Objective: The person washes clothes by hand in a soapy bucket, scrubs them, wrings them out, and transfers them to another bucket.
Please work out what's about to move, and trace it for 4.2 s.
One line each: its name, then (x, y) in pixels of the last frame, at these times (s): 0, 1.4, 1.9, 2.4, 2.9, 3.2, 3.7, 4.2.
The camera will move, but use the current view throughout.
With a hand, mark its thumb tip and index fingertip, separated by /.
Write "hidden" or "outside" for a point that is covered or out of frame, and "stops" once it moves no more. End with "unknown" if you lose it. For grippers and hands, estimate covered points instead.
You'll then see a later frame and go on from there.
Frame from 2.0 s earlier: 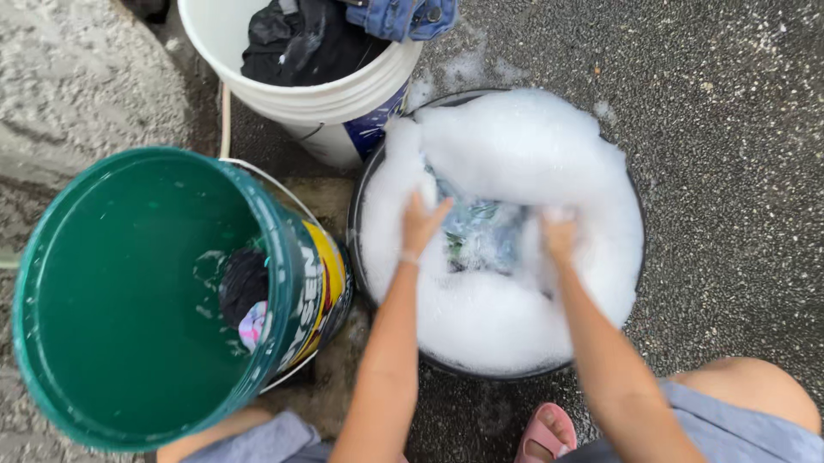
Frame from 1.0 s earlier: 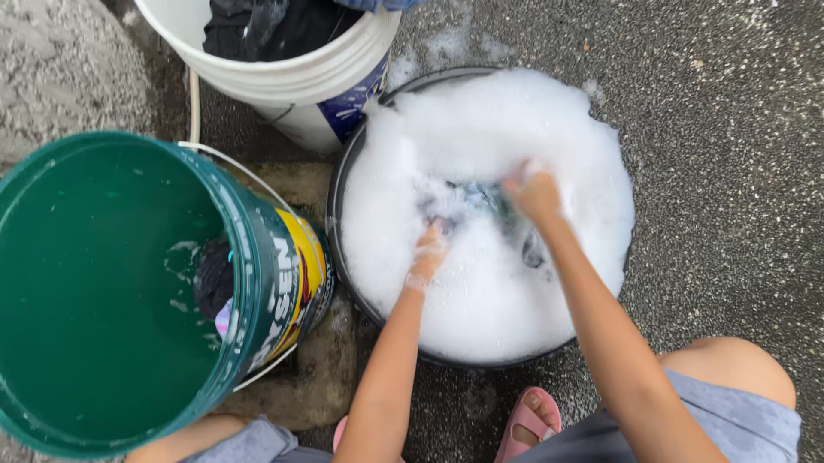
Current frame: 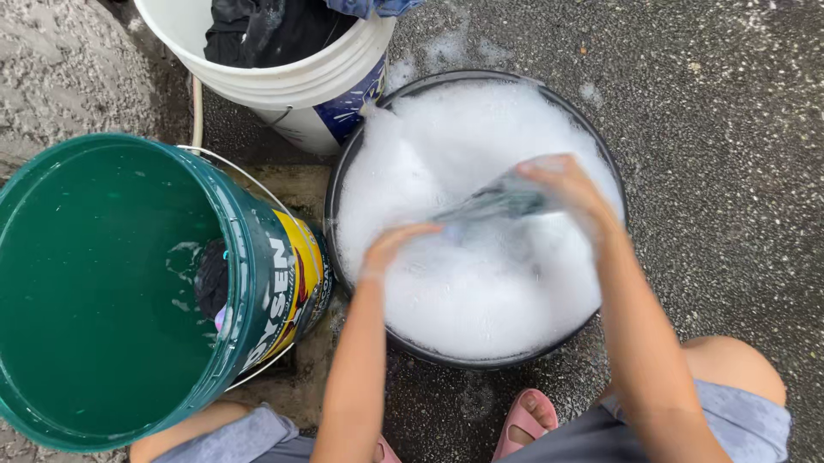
blue-green patterned garment: (496, 206) (484, 163) (462, 213) (472, 169) (440, 204) (439, 141) (451, 182) (453, 208)
left hand: (427, 226)/(437, 225) (416, 178)/(404, 174) (422, 232)/(413, 227) (419, 206)/(412, 186) (406, 195)/(429, 189) (334, 119)/(389, 92) (420, 160)/(431, 157) (427, 170)/(445, 173)
right hand: (522, 175)/(519, 176) (550, 168)/(548, 162) (506, 231)/(502, 214) (543, 113)/(520, 99) (485, 226)/(488, 205) (499, 203)/(505, 188) (466, 153)/(475, 148) (479, 228)/(483, 186)

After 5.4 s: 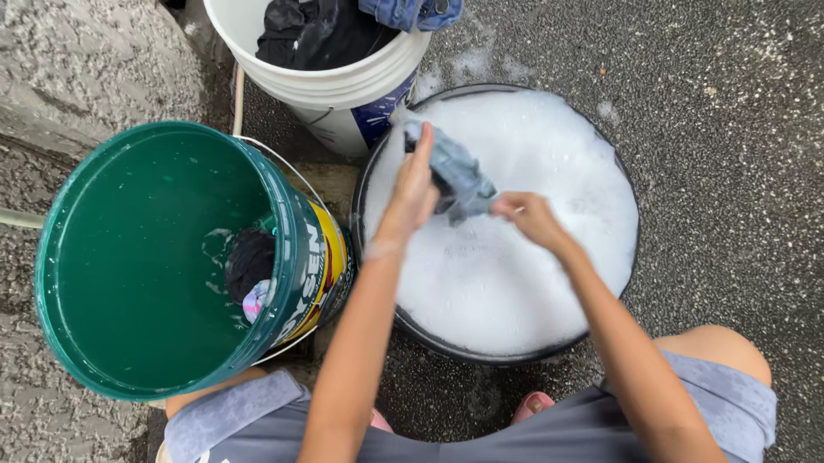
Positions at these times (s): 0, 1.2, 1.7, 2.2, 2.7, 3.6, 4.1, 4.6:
blue-green patterned garment: (453, 174) (488, 132) (463, 203) (479, 176) (449, 195) (461, 185) (456, 201) (459, 177)
left hand: (423, 127)/(444, 138) (460, 118)/(445, 94) (443, 166)/(459, 164) (400, 129)/(490, 136) (421, 173)/(427, 164) (442, 156)/(440, 145) (446, 206)/(450, 207) (442, 149)/(462, 147)
right hand: (499, 206)/(497, 202) (539, 158)/(508, 144) (489, 127)/(485, 143) (490, 216)/(493, 190) (445, 185)/(454, 181) (490, 214)/(478, 215) (473, 236)/(476, 218) (465, 172)/(464, 152)

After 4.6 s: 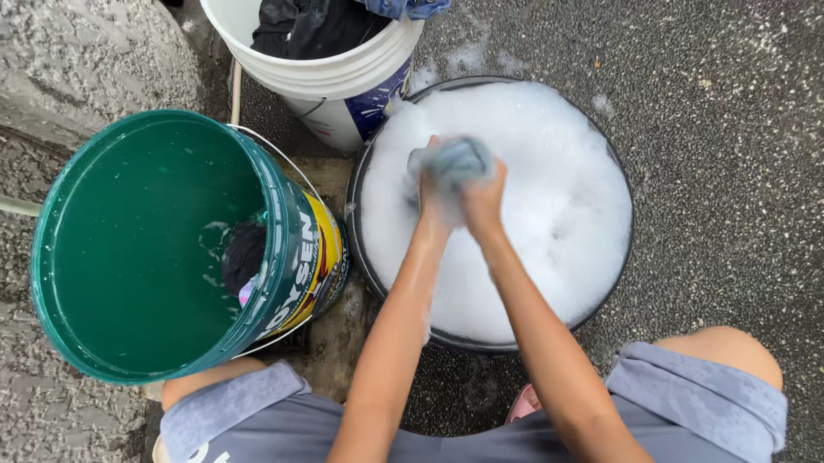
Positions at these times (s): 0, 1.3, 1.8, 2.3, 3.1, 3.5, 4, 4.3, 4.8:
blue-green patterned garment: (455, 167) (460, 176) (460, 181) (448, 180) (496, 150) (458, 166) (447, 194) (447, 200) (474, 184)
left hand: (438, 140)/(458, 138) (453, 168)/(456, 153) (481, 146)/(482, 147) (460, 159)/(472, 158) (463, 129)/(499, 130) (427, 133)/(452, 133) (437, 205)/(437, 190) (388, 192)/(439, 192) (450, 152)/(463, 150)
right hand: (459, 162)/(459, 142) (465, 153)/(463, 148) (494, 171)/(486, 193) (486, 128)/(468, 155) (524, 190)/(515, 185) (492, 174)/(484, 162) (492, 141)/(499, 155) (505, 199)/(504, 204) (499, 170)/(479, 166)

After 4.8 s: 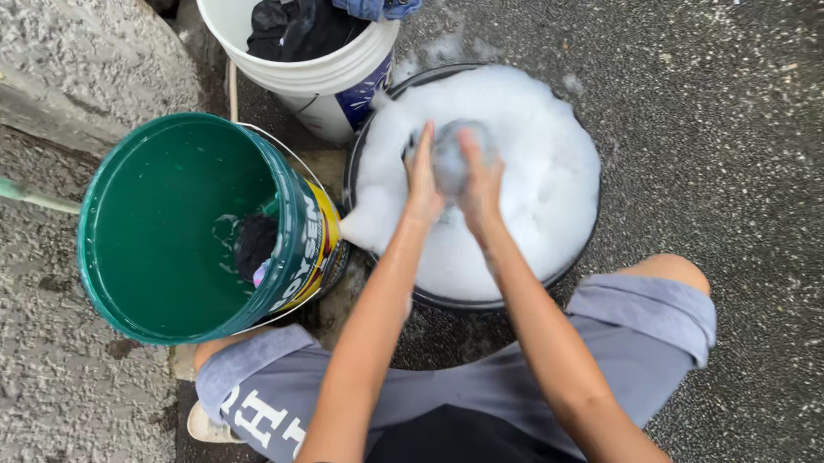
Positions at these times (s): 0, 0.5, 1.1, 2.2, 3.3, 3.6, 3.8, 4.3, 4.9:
blue-green patterned garment: (453, 157) (435, 132) (429, 193) (432, 174) (451, 150) (440, 188) (444, 147) (422, 159) (455, 169)
left hand: (429, 129)/(442, 127) (370, 130)/(387, 116) (417, 173)/(434, 172) (375, 154)/(398, 150) (401, 156)/(408, 152) (409, 161)/(428, 162) (392, 110)/(439, 104) (411, 151)/(441, 149) (409, 134)/(448, 139)
right hand: (473, 141)/(457, 140) (493, 97)/(487, 125) (500, 162)/(488, 164) (479, 159)/(497, 148) (503, 87)/(489, 78) (473, 169)/(476, 131) (464, 217)/(466, 191) (438, 140)/(437, 147) (490, 165)/(476, 170)

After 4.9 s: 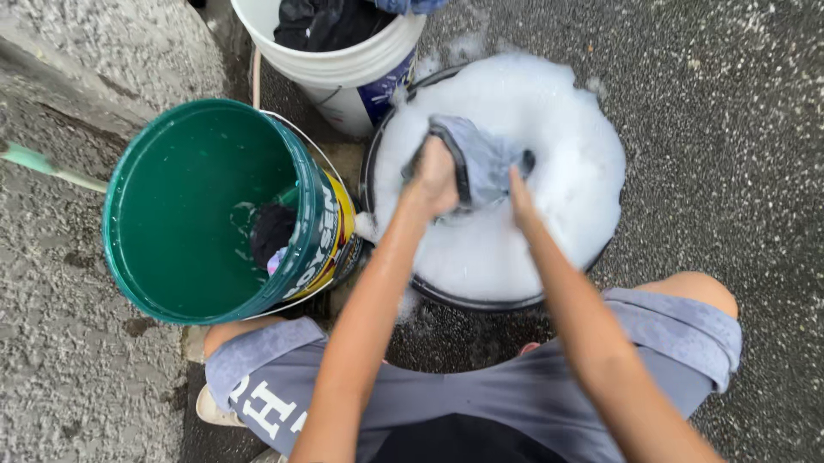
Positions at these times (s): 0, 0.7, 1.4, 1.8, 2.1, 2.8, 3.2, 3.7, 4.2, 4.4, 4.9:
blue-green patterned garment: (474, 161) (443, 145) (446, 144) (454, 179) (470, 173) (441, 170) (513, 153) (473, 190) (483, 148) (443, 155) (452, 197)
left hand: (431, 121)/(471, 128) (404, 138)/(433, 131) (380, 125)/(430, 104) (445, 164)/(461, 162) (447, 147)/(466, 150) (440, 145)/(461, 148) (424, 181)/(404, 194) (423, 191)/(416, 189) (459, 115)/(460, 116) (454, 163)/(461, 164) (428, 224)/(424, 222)
right hand: (508, 158)/(493, 163) (472, 96)/(471, 119) (472, 207)/(475, 189) (460, 173)/(475, 164) (494, 158)/(505, 142) (450, 134)/(451, 154) (629, 68)/(622, 87) (496, 188)/(494, 178) (468, 143)/(484, 124) (430, 149)/(442, 146) (480, 222)/(477, 198)

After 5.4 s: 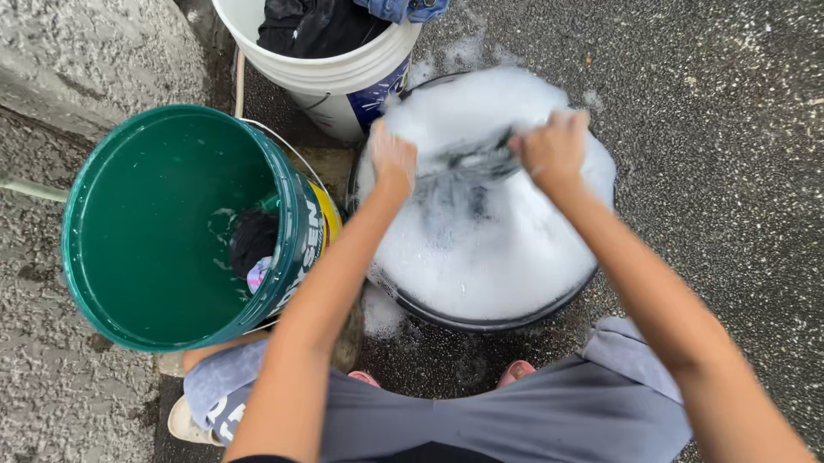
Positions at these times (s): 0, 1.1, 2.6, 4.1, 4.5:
blue-green patterned garment: (466, 165) (470, 235) (509, 116) (463, 170) (461, 180)
left hand: (406, 160)/(400, 158) (419, 241)/(411, 230) (477, 178)/(453, 154) (427, 159)/(442, 151) (451, 142)/(468, 144)
right hand: (514, 144)/(537, 147) (518, 217)/(520, 200) (542, 126)/(537, 88) (449, 194)/(464, 168) (464, 243)/(450, 235)

